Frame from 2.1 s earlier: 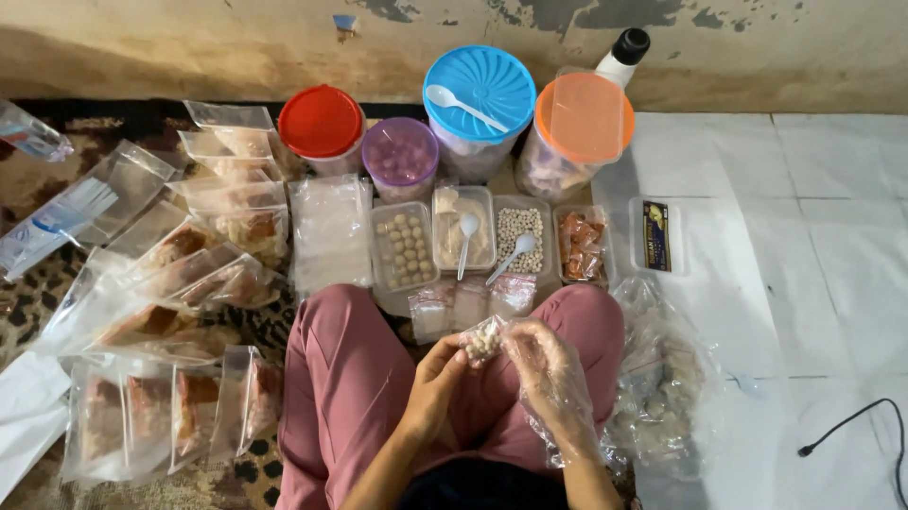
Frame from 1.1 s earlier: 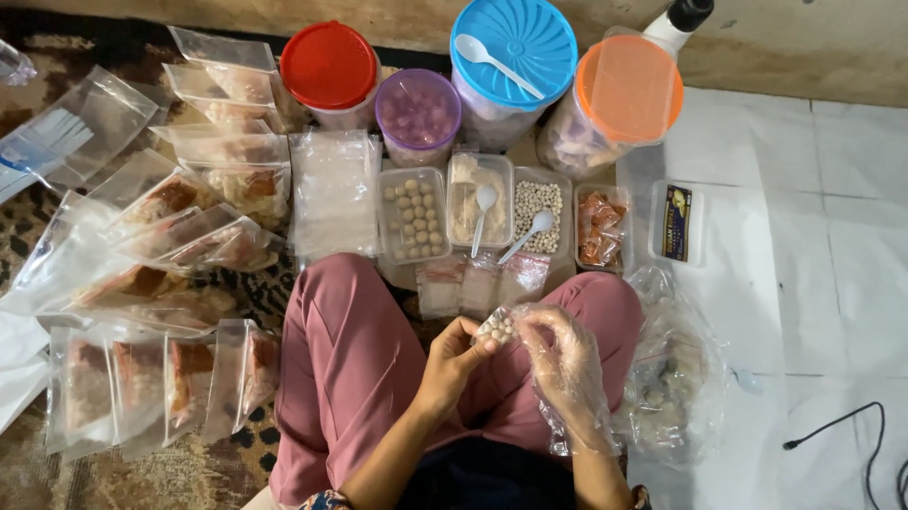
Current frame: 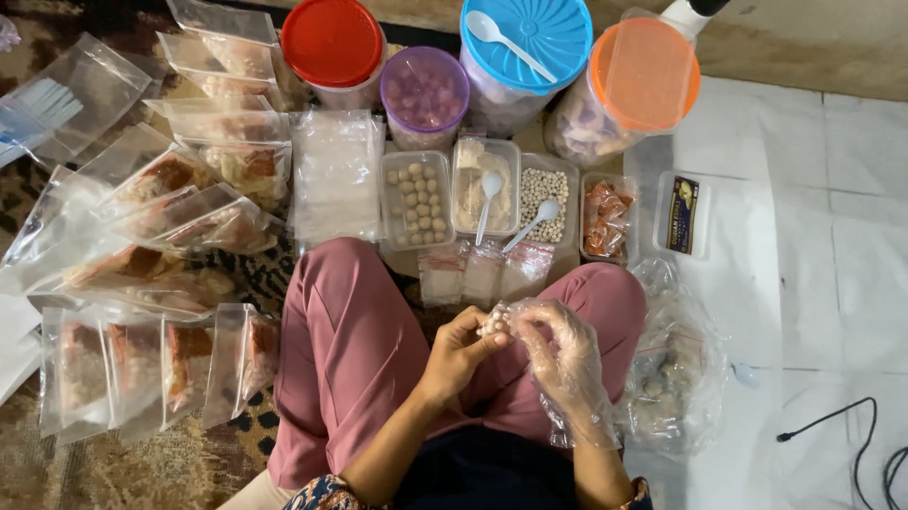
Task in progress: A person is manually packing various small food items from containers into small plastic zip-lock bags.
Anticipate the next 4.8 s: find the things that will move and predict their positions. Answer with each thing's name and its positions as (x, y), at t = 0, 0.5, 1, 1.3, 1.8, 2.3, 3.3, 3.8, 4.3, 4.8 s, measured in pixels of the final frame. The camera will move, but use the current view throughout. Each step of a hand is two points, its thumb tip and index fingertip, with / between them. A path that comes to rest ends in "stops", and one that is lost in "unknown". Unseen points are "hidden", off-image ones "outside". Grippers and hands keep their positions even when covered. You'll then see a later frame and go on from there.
small zip-lock bag of white pellets: (495, 323) (490, 316) (499, 334) (497, 335) (500, 336) (498, 313) (477, 297) (464, 290) stops
white plastic spoon: (533, 224) (533, 224) (533, 224) (533, 224) (533, 224) (533, 224) (533, 224) (533, 224) (539, 226) (589, 211)
left hand: (510, 337)/(502, 334) (504, 323)/(504, 316) (516, 347)/(513, 336) (509, 350)/(510, 344) (509, 348)/(517, 340) (512, 344)/(491, 294) (493, 310)/(469, 277) (480, 295)/(459, 268) (484, 297)/(464, 270) (486, 299)/(466, 271)
right hand: (513, 319)/(512, 321) (503, 317)/(502, 319) (510, 324)/(509, 334) (512, 332)/(509, 343) (523, 329)/(520, 338) (521, 319)/(518, 318) (520, 308)/(513, 287) (520, 253)/(532, 218) (533, 248)/(525, 233) (604, 202)/(606, 205)

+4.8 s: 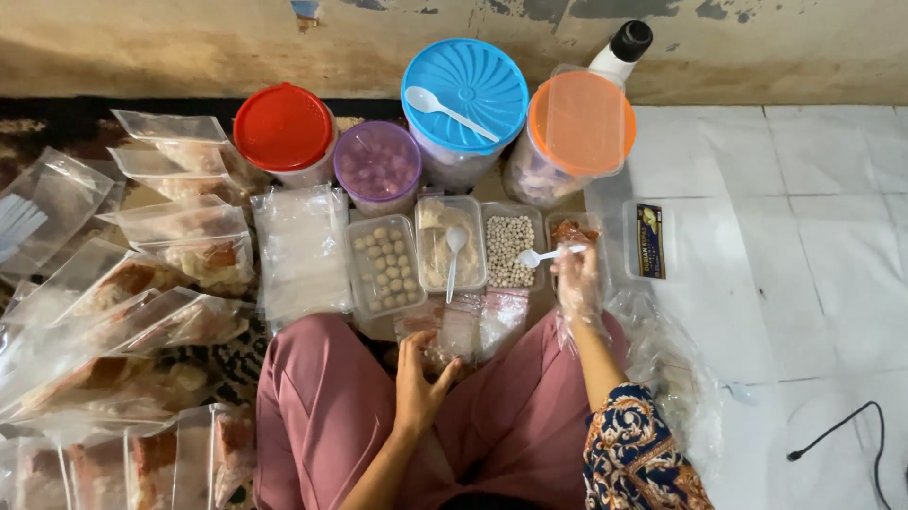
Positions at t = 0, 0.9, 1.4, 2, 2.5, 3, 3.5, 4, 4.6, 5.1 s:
white plastic spoon: (550, 255) (537, 257) (538, 256) (537, 257) (538, 299) (478, 358) (502, 343) (542, 251) (535, 257) (530, 257)
right hand: (561, 248)/(566, 248) (549, 249)/(540, 246) (551, 249)/(544, 247) (552, 249)/(542, 249) (566, 285)/(555, 283) (490, 353)/(483, 350) (522, 340)/(514, 334) (556, 252)/(548, 248) (554, 251)/(546, 249) (552, 250)/(540, 249)

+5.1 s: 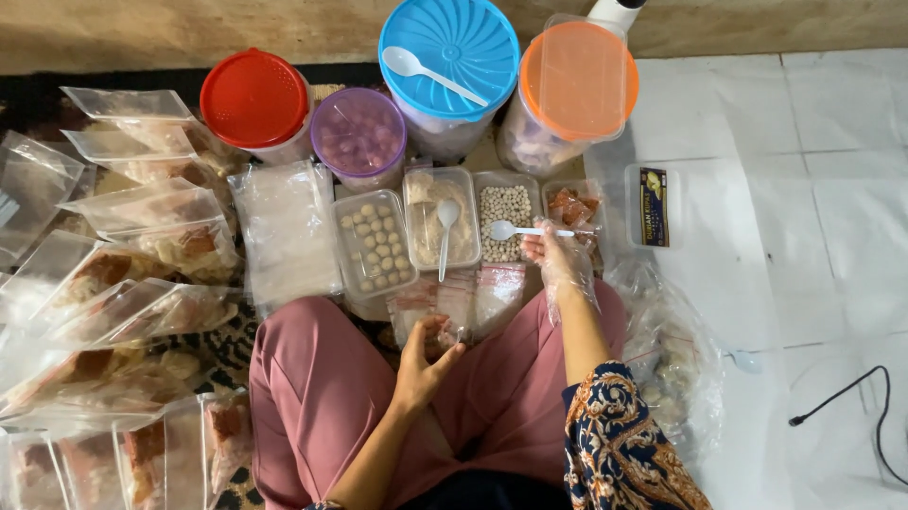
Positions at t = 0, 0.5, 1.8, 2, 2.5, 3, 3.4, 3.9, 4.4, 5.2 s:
small zip-lock bag of white pellets: (447, 334) (448, 333) (438, 338) (437, 339) (426, 335) (444, 344) (454, 346) (455, 352) (459, 362) (457, 351)
white plastic spoon: (528, 231) (524, 232) (507, 317) (478, 342) (519, 254) (499, 241) stops
left hand: (463, 345)/(445, 317) (463, 346)/(445, 318) (461, 352)/(439, 320) (460, 351)/(437, 320) (450, 340)/(425, 313) (461, 357)/(441, 323) (470, 360)/(456, 326) (472, 361)/(467, 348) (473, 356)/(470, 346) (470, 348)/(464, 347)
right hand: (550, 223)/(538, 221) (546, 223)/(533, 221) (527, 306)/(510, 305) (477, 345)/(469, 339) (514, 285)/(506, 268) (456, 355)/(455, 335) (470, 348)/(464, 345) (462, 358)/(454, 358) (465, 356)/(459, 353) (471, 344)/(459, 344)

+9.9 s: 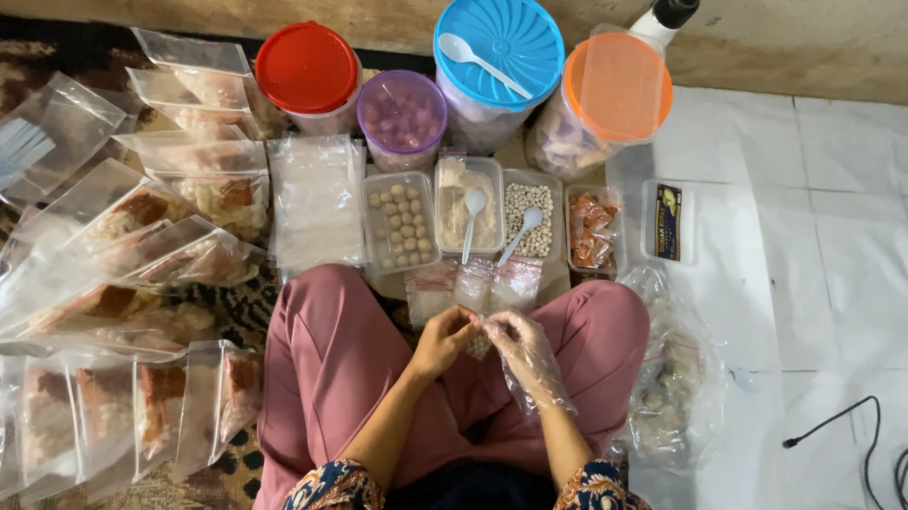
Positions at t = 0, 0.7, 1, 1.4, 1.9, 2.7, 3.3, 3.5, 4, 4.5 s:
small zip-lock bag of white pellets: (478, 340) (476, 336) (477, 337) (469, 329) (480, 218) (449, 161) stops
small empty zip-lock bag: hidden hidden hidden hidden hidden hidden (520, 272) (520, 272) (519, 277) (510, 288)
left hand: (481, 324)/(478, 325) (471, 315)/(472, 320) (481, 326)/(478, 326) (465, 310)/(465, 314) (454, 295)/(457, 294) (462, 295)/(467, 296) (454, 293)/(458, 296) (453, 295)/(455, 297) (458, 299)/(458, 301) (469, 307)/(469, 306)
right hand: (482, 325)/(482, 322) (489, 322)/(488, 325) (489, 331)/(483, 329) (469, 335)/(474, 324) (486, 211)/(491, 217) (460, 151)/(470, 147) (501, 308)/(513, 306) (500, 308)/(514, 305) (511, 297)/(506, 303) (510, 293)/(508, 293)

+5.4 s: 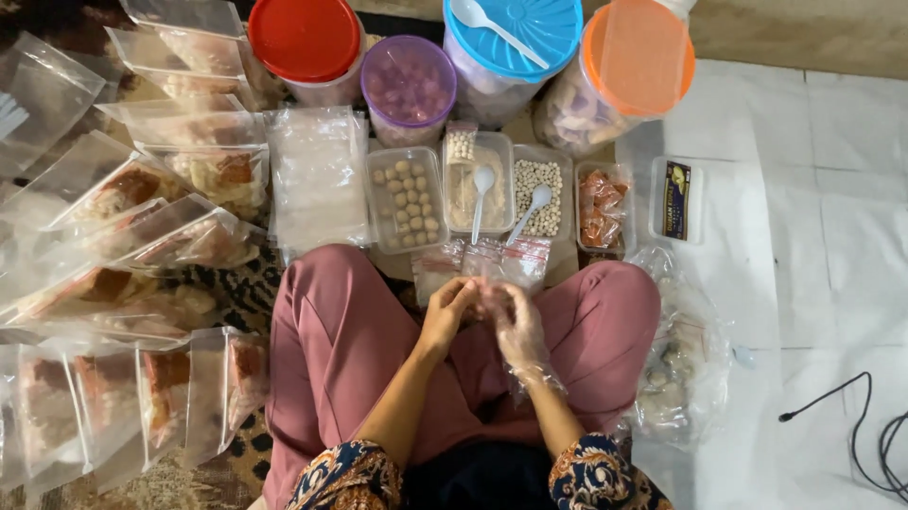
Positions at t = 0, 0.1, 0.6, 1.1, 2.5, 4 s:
small empty zip-lock bag: (484, 297) (497, 297) (491, 301) (489, 302) (502, 304) (489, 285)
left hand: (477, 283)/(484, 284) (480, 285)/(488, 280) (488, 293)/(484, 286) (484, 290)/(483, 291) (525, 338)/(503, 287) (507, 303)/(483, 271)
right hand: (486, 302)/(487, 286) (499, 303)/(498, 283) (502, 303)/(493, 283) (502, 301)/(496, 284) (512, 314)/(519, 313) (589, 190)/(578, 184)

